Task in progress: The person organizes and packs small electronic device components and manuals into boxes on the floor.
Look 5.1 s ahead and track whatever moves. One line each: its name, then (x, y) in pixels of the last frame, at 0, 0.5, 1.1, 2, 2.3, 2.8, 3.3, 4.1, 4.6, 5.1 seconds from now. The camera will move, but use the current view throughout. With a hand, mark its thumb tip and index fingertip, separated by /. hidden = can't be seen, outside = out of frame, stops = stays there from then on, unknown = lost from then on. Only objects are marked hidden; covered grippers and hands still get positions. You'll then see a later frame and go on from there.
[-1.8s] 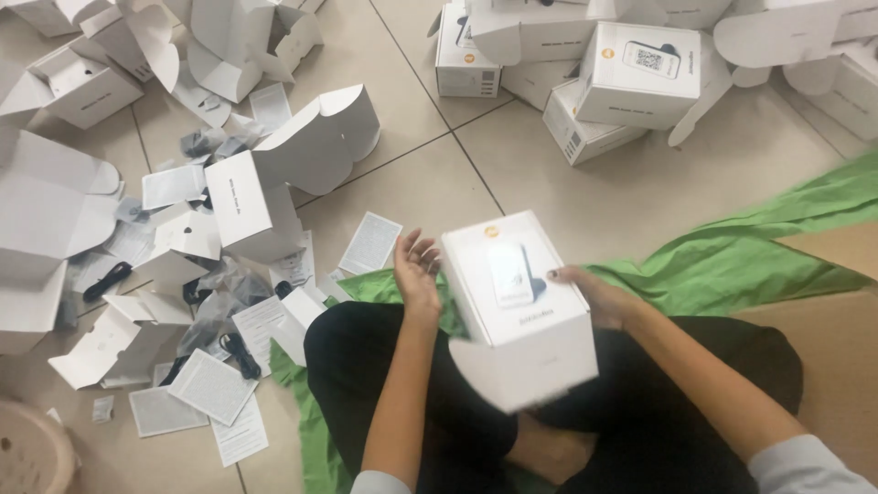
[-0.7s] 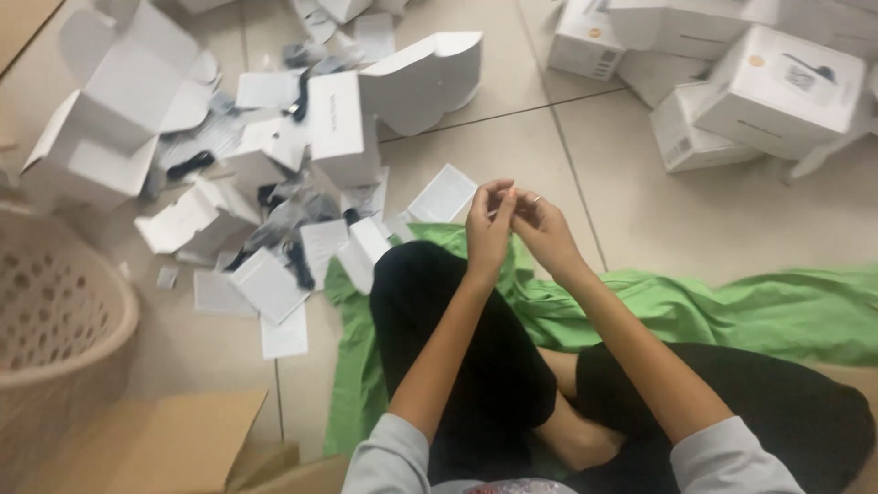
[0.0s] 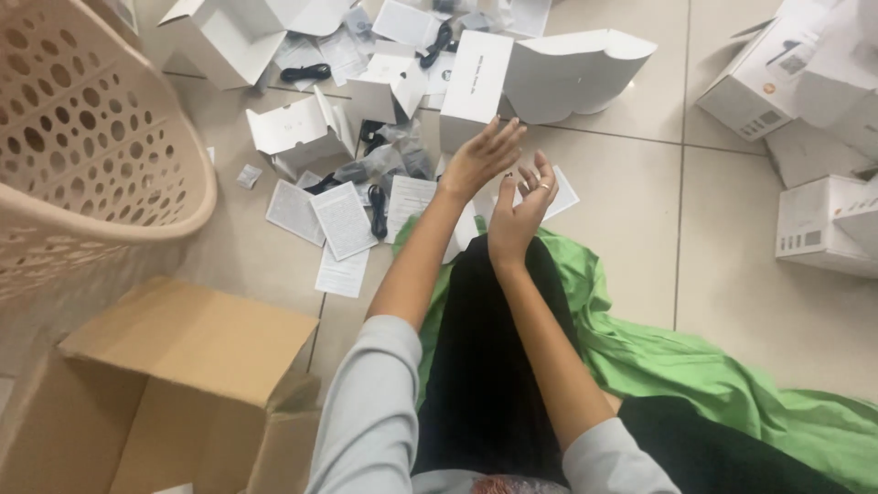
open white product box with lid: (491, 88) (499, 86) (733, 218) (771, 287) (792, 295) outside stops
left hand: (487, 167)/(519, 148) (481, 116)/(480, 116) (678, 269)/(681, 263) (660, 303)/(679, 267) (676, 315)/(685, 274) (694, 316)/(701, 264) (685, 315)/(697, 276) outside outside outside
right hand: (509, 178)/(538, 154) (522, 192)/(551, 168) (664, 292)/(713, 262) (735, 348)/(764, 326) (727, 338)/(770, 321) (725, 336)/(758, 321) (723, 336)/(750, 319) outside outside outside

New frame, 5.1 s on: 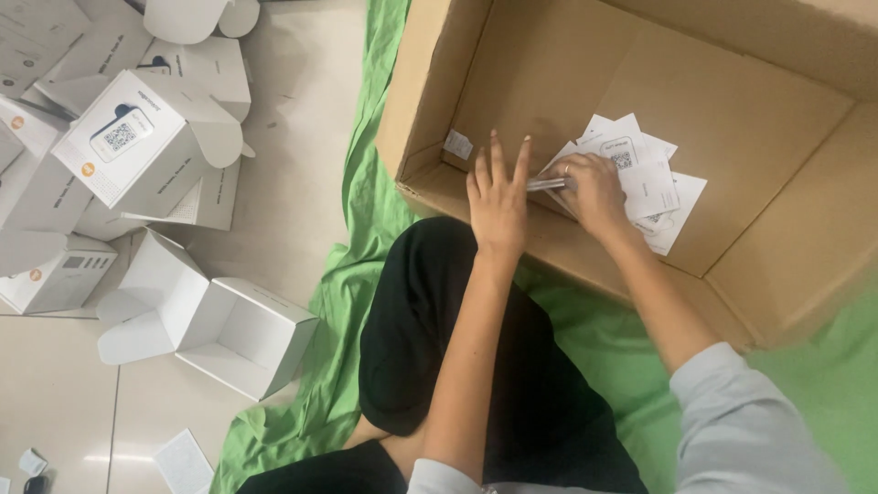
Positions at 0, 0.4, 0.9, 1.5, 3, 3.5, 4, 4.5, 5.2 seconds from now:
white QR code leaflet: (546, 182) (542, 171) (534, 179) (535, 166) (512, 183) (525, 248) (523, 242) (475, 158) (157, 324)
white Jio logo booklet: (642, 189) (642, 189) (642, 189) (642, 189) (564, 160) (529, 193) (515, 190) (502, 196) (212, 357)
white QR code leaflet: (617, 154) (617, 154) (588, 158) (645, 141) (630, 229) (630, 229) (630, 229) (630, 229) hidden
small white sachet: (458, 144) (458, 144) (458, 144) (458, 144) (458, 144) (458, 144) hidden hidden (281, 299)
left hand: (512, 191)/(519, 138) (530, 171)/(512, 169) (516, 170)/(508, 157) (522, 176)/(500, 134) (496, 174)/(491, 157) (521, 177)/(512, 168) (501, 175)/(497, 168) (481, 189)/(464, 175) (215, 339)/(196, 332)
right hand: (558, 191)/(548, 178) (635, 153)/(676, 118) (608, 157)/(609, 154) (650, 161)/(705, 119) (579, 184)/(583, 167) (574, 153)/(566, 149) (521, 158)/(496, 164) (529, 174)/(526, 171) (280, 306)/(275, 299)

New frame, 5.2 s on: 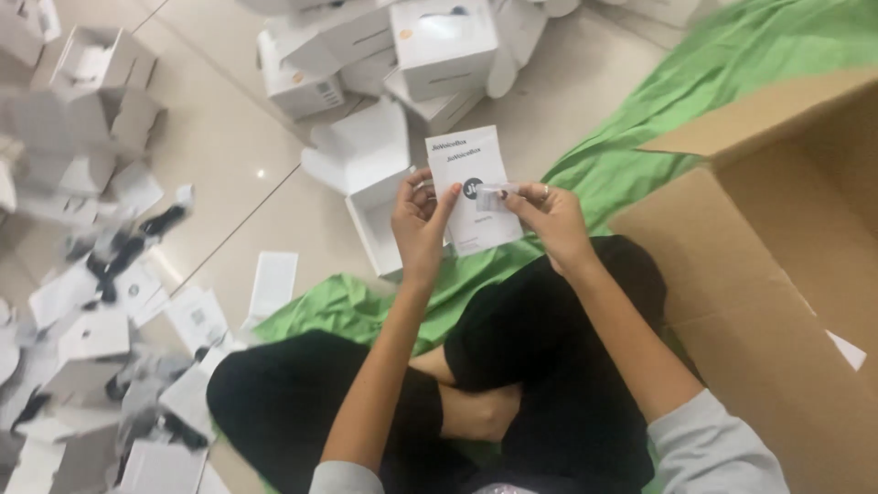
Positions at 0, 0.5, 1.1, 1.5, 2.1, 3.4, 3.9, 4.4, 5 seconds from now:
open white product box with lid: (377, 199) (377, 199) (377, 199) (431, 191) (439, 200) stops
folded white cardboard insert: (192, 391) (192, 391) (192, 391) (192, 391) (192, 391) (192, 391) (192, 391) (248, 355) (118, 407)
white QR code leaflet: (453, 143) (387, 182) (392, 199) (388, 199) (388, 199) hidden hidden hidden hidden
white Jio logo booklet: (475, 196) (417, 214) (417, 224) (413, 222) (413, 222) hidden hidden hidden hidden
small white sachet: (491, 196) (456, 201) (472, 202) (470, 227) stops
left hand: (453, 187)/(438, 171) (404, 227)/(389, 205) (413, 225)/(411, 209) (410, 235)/(405, 212) (405, 221)/(399, 221) (221, 404)/(216, 401) (200, 421)/(195, 408) (247, 379)/(237, 381) (225, 384)/(212, 387)
right hand: (508, 200)/(501, 193) (445, 202)/(445, 193) (457, 200)/(458, 185) (476, 202)/(473, 184) (441, 210)/(435, 197) (210, 364)/(197, 361) (234, 395)/(225, 392) (304, 346)/(311, 307) (251, 379)/(242, 352)

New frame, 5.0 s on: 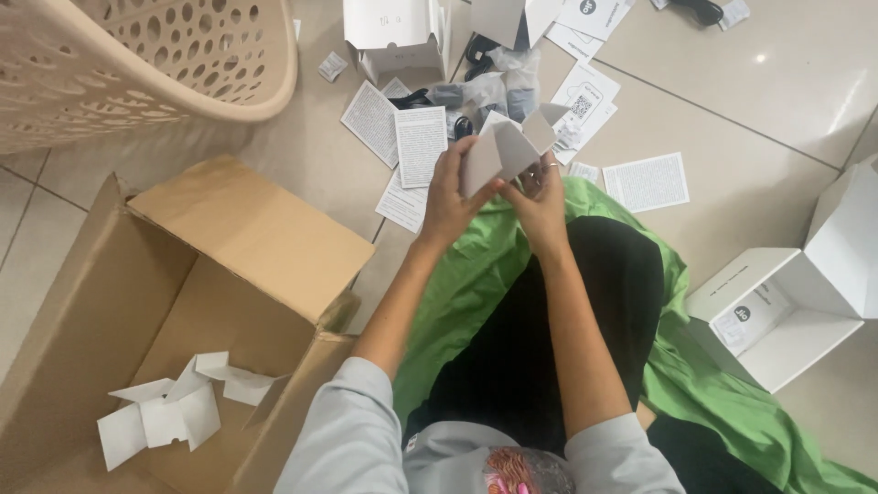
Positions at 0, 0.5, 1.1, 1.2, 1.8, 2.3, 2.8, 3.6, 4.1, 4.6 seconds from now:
folded white cardboard insert: (508, 148) (496, 136) (477, 137) (487, 149) (604, 174) (845, 307) (786, 326) stops
left hand: (496, 174)/(471, 138) (469, 188)/(481, 169) (456, 172)/(418, 153) (454, 172)/(417, 163) (613, 141)/(629, 71) (823, 359)/(854, 327) (755, 353)/(770, 348) (771, 348)/(777, 342) (568, 190)/(561, 163) (392, 102)/(397, 73)
right hand: (495, 182)/(519, 146) (556, 150)/(525, 142) (517, 163)/(506, 162) (509, 174)/(501, 166) (650, 255)/(677, 208) (835, 377)/(871, 378) (791, 400)/(823, 393) (803, 379)/(804, 373) (599, 226)/(603, 215) (474, 202)/(470, 190)

